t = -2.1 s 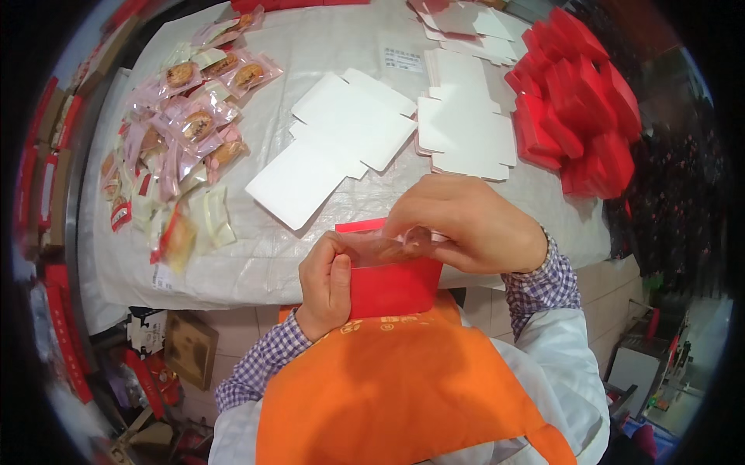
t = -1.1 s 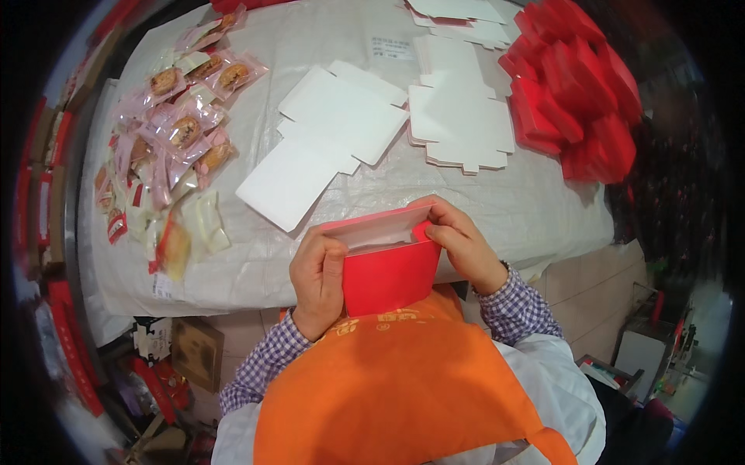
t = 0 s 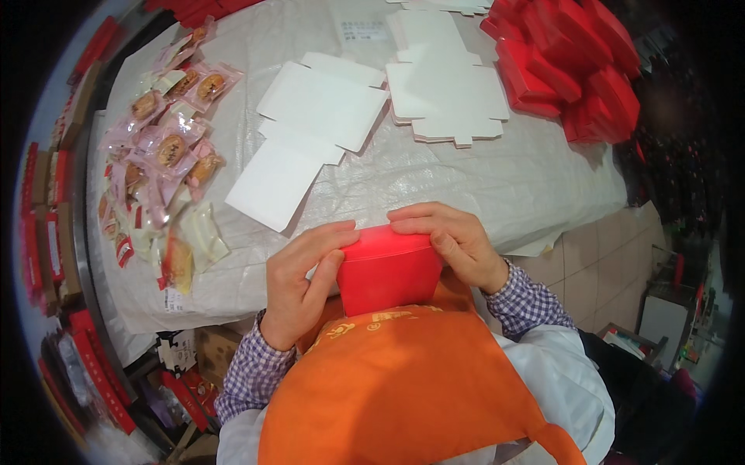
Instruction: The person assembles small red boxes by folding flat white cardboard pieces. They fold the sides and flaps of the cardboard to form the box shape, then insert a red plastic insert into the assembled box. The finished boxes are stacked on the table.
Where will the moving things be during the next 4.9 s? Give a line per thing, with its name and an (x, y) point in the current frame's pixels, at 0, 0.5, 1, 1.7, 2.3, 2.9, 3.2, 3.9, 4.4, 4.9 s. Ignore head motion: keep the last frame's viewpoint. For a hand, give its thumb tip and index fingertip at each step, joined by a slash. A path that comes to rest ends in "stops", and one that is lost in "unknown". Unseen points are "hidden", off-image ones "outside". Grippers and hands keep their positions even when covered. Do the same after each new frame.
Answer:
red cardboard box: (389, 271) (389, 270) (384, 265) (412, 162) (611, 91) (607, 25) stops
red and white folding cardboard box: (307, 134) (307, 134) (307, 134) (307, 134) (307, 134) (307, 134) (309, 126) (312, 160) (301, 127) (300, 153)
left hand: (330, 250)/(352, 235) (362, 271)/(362, 239) (363, 269)/(342, 227) (377, 180)/(330, 122) (363, 218)/(326, 162) (266, 211)/(246, 192) (267, 201)/(252, 187) (294, 211)/(296, 195) (299, 172)/(287, 167) (280, 183)/(236, 148)
right hand: (431, 235)/(398, 226) (417, 250)/(400, 234) (407, 251)/(403, 222) (477, 179)/(462, 154) (639, 129)/(633, 123) (371, 200)/(353, 167) (331, 178)/(312, 144) (353, 197)/(338, 187) (338, 147)/(347, 139) (350, 175)/(343, 166)

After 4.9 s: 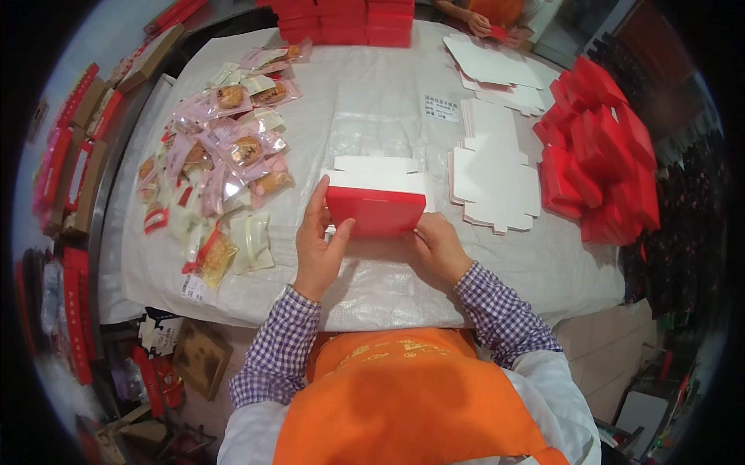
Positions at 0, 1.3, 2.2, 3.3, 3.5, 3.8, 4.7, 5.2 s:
red and white folding cardboard box: (375, 203) (376, 266) (381, 293) (376, 305) stops
left hand: (350, 223)/(321, 179) (366, 295)/(365, 288) (373, 294)/(371, 282) (369, 307)/(364, 287) (373, 308)/(368, 285) (371, 307)/(367, 284) (367, 307)/(362, 284) (364, 306)/(362, 283)
right hand: (405, 234)/(400, 225) (413, 291)/(412, 288) (373, 232)/(383, 234) (391, 286)/(376, 269) (390, 288)/(372, 271) stops

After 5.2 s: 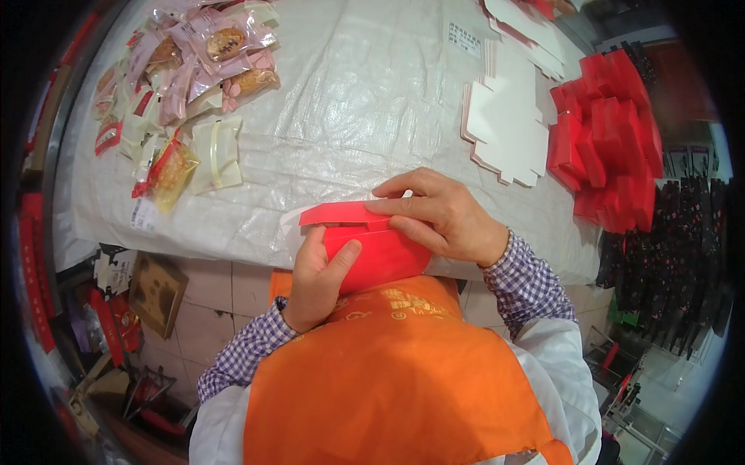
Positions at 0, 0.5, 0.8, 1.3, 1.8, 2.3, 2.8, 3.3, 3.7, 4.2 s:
red and white folding cardboard box: (370, 246) (369, 247) (370, 247) (373, 247) (373, 249) (372, 243) (371, 217) (381, 198) (388, 198) (420, 245)
left hand: (356, 243)/(354, 214) (352, 239)/(357, 212) (344, 233)/(355, 208) (347, 238)/(367, 230) (339, 237)/(365, 233) (334, 214)/(360, 213) (344, 171)/(360, 186) (362, 95)/(359, 100) (351, 182)/(330, 137) (368, 209)/(366, 219)
right hand: (399, 221)/(376, 206) (396, 224)/(373, 207) (398, 227)/(370, 209) (404, 233)/(370, 217) (408, 244)/(369, 224) (413, 230)/(369, 208) (423, 213)/(380, 176) (426, 156)/(406, 105) (444, 187)/(450, 133) (475, 205)/(459, 204)

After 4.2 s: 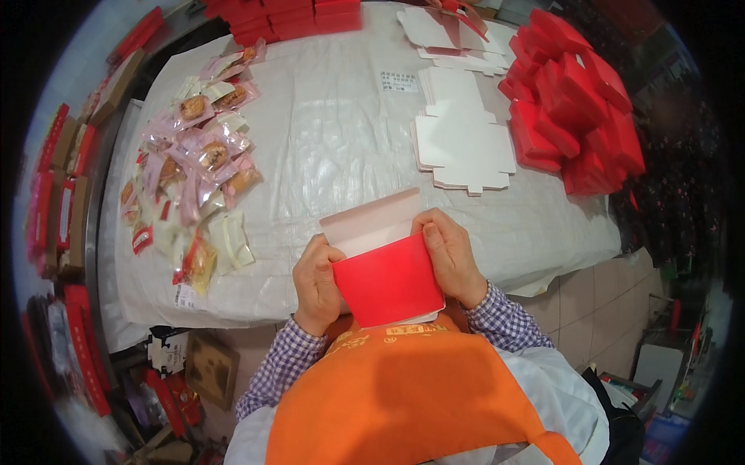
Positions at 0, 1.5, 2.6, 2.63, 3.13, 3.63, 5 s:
red and white folding cardboard box: (385, 273) (392, 286) (394, 295) (395, 293) (392, 281) (392, 161) (379, 287)
left hand: (327, 256)/(340, 265) (340, 261)/(355, 245) (372, 280)/(373, 259) (374, 280)/(374, 258) (368, 260)/(365, 238) (288, 218)/(276, 195) (343, 277)/(343, 282)
right hand: (425, 225)/(415, 230) (426, 239)/(411, 233) (423, 274)/(404, 261) (422, 273)/(404, 259) (412, 254)/(398, 234) (415, 195)/(420, 167) (417, 237)/(416, 256)

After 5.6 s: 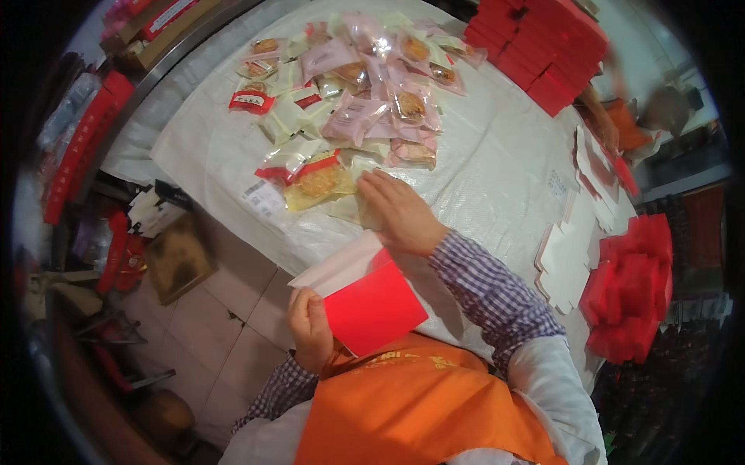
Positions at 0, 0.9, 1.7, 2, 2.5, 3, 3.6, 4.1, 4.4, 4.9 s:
red and white folding cardboard box: (367, 302) (396, 300) (412, 310) (434, 290) (441, 312) (472, 362) (467, 356) (466, 344) stops
pastry in cream wrapper: (355, 200) (465, 373) (455, 357) (452, 353) (514, 382) (538, 368) hidden hidden hidden hidden
left hand: (319, 295)/(322, 306) (375, 280)/(368, 276) (395, 287)/(390, 282) (423, 265)/(421, 269) (431, 287)/(425, 283) (462, 352)/(465, 332) (448, 348)/(453, 331) (446, 329)/(458, 319) (433, 333)/(448, 329) (428, 341)/(437, 340)
right hand: (374, 225)/(368, 179) (459, 379)/(460, 355) (440, 321)/(439, 308) (452, 351)/(453, 335) (505, 389)/(509, 383) (526, 371)/(548, 357) (476, 352)/(476, 343) (502, 333)/(494, 304) (495, 334)/(492, 307) (500, 340)/(489, 307)

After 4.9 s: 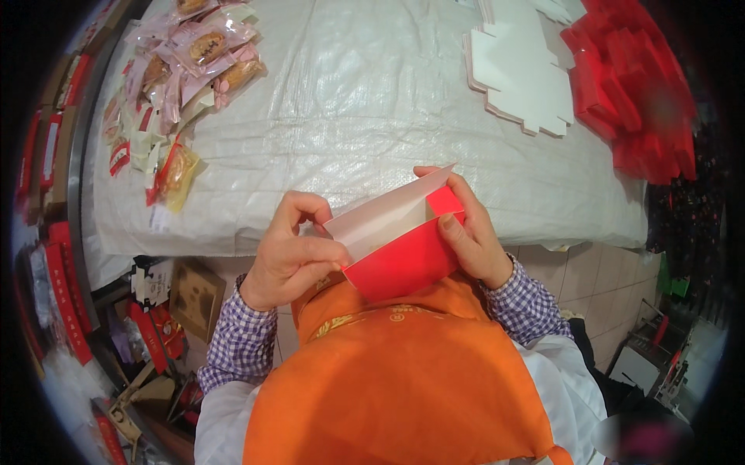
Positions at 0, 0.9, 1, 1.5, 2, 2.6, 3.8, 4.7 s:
red and white folding cardboard box: (398, 244) (423, 255) (423, 256) (422, 258) (422, 253) (424, 255) (421, 257) (420, 250)
left hand: (339, 263)/(346, 258) (363, 250)/(380, 219) (360, 253)/(380, 220) (368, 243)/(381, 215) (370, 229)/(386, 212) (370, 231)/(386, 216) (397, 272)/(379, 210) (399, 248)/(373, 178)
right hand: (441, 216)/(421, 173) (488, 235)/(461, 200) (499, 245)/(460, 207) (471, 232)/(463, 210) (471, 230)/(458, 212) (467, 232)/(449, 210) (453, 256)/(448, 219) (437, 241)/(453, 206)

